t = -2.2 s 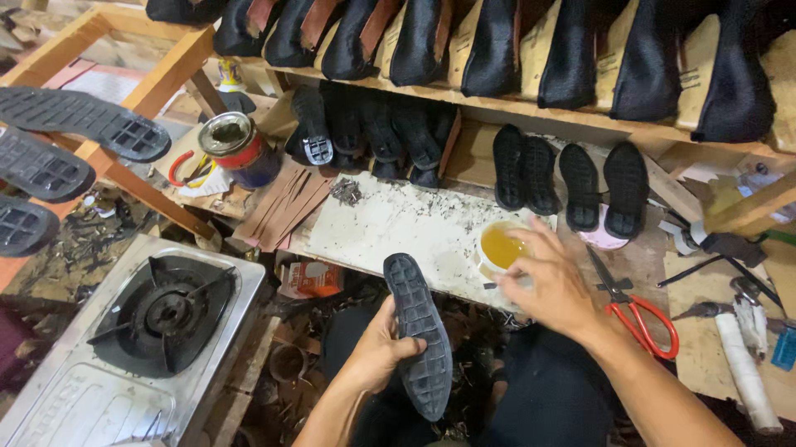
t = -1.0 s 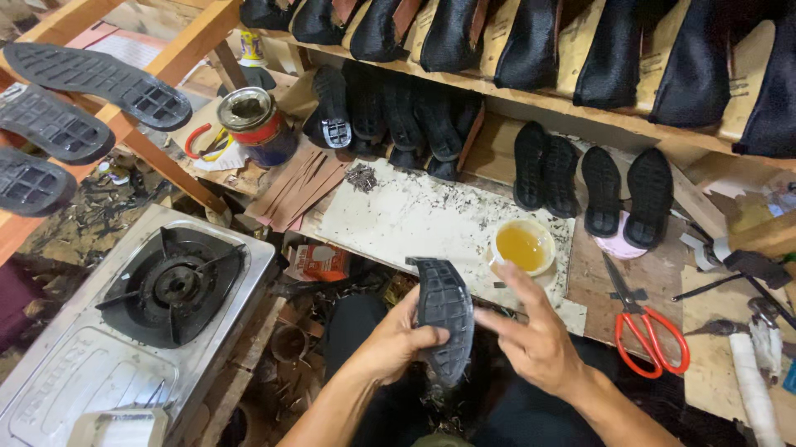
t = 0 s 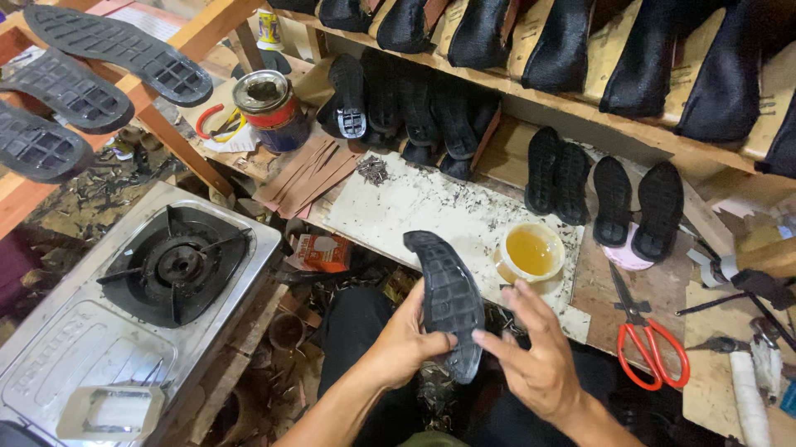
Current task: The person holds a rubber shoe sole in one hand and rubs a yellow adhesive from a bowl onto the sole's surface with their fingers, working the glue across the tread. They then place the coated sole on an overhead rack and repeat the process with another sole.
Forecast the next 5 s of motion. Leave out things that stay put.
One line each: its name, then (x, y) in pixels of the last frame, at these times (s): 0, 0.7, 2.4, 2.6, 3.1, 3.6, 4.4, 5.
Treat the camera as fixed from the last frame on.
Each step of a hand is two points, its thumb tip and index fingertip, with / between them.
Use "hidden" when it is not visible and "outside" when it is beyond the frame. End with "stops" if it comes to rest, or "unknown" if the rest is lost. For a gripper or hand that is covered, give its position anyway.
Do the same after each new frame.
black rubber shoe sole: (449, 304) hidden (12, 236) stops
black rubber shoe sole: hidden outside outside outside (50, 383) (408, 318) (442, 328) (458, 309)
left hand: (454, 341)/(452, 274) (306, 305)/(329, 248) outside outside (98, 281)/(72, 236) (404, 310)/(415, 293) (441, 292)/(449, 277) (440, 305)/(450, 288)

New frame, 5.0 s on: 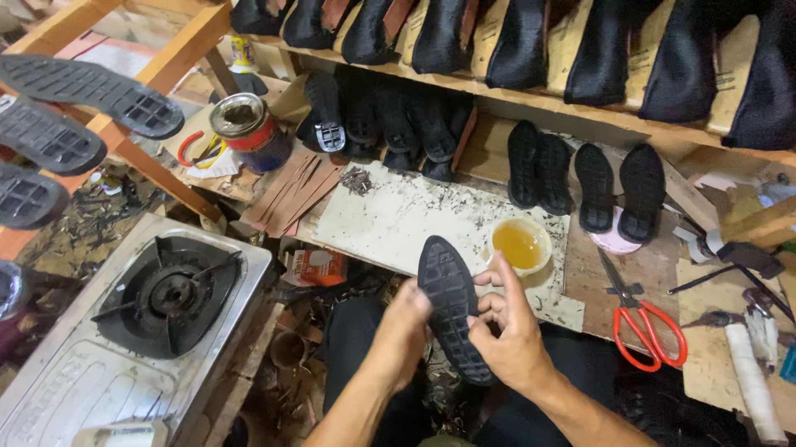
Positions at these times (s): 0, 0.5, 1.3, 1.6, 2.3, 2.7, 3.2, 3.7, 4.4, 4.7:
black rubber shoe sole: (454, 310) (437, 320) (456, 329) (450, 324) (426, 284) (435, 297) (458, 332) (435, 333) (441, 333) (432, 315)
left hand: (434, 308)/(442, 290) (438, 354)/(439, 306) (449, 352)/(457, 298) (440, 334)/(448, 283) (428, 297)/(416, 260) (436, 346)/(435, 301) (463, 350)/(462, 297) (431, 333)/(444, 286) (437, 325)/(446, 290) (429, 316)/(436, 290)
right hand: (470, 323)/(496, 254) (506, 282)/(521, 250) (498, 338)/(474, 326) (494, 343)/(468, 340) (492, 349)/(464, 346) (504, 320)/(520, 253) (481, 291)/(477, 256) (512, 285)/(521, 283) (493, 316)/(470, 309) (503, 270)/(513, 238)

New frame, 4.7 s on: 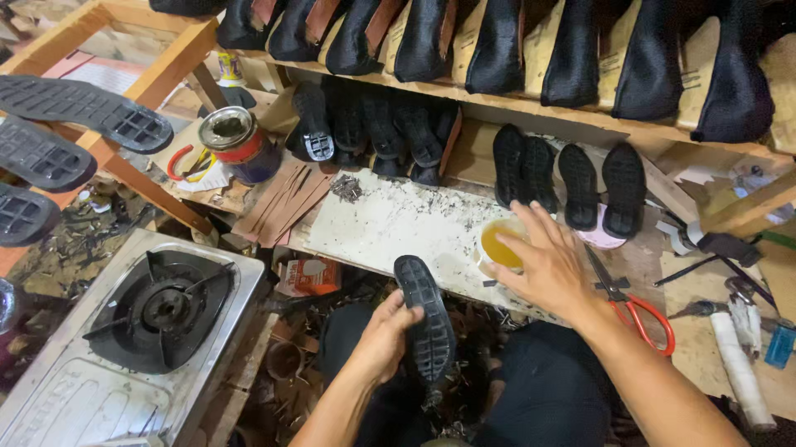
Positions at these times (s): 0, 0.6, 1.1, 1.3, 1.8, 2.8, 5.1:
black rubber shoe sole: (425, 318) (443, 337) (440, 317) (430, 310) (419, 293) (108, 349) hidden
black rubber shoe sole: hidden hidden hidden hidden hidden outside (19, 444)
left hand: (423, 318)/(428, 293) (436, 351)/(446, 291) (439, 347)/(441, 286) (430, 332)/(432, 283) (431, 320)/(414, 268) (108, 353)/(97, 268) (63, 390)/(39, 354)
right hand: (493, 270)/(501, 238) (482, 331)/(455, 308) (488, 330)/(459, 320) (486, 333)/(460, 334) (476, 341)/(451, 338) (482, 334)/(465, 318) (490, 278)/(499, 240)

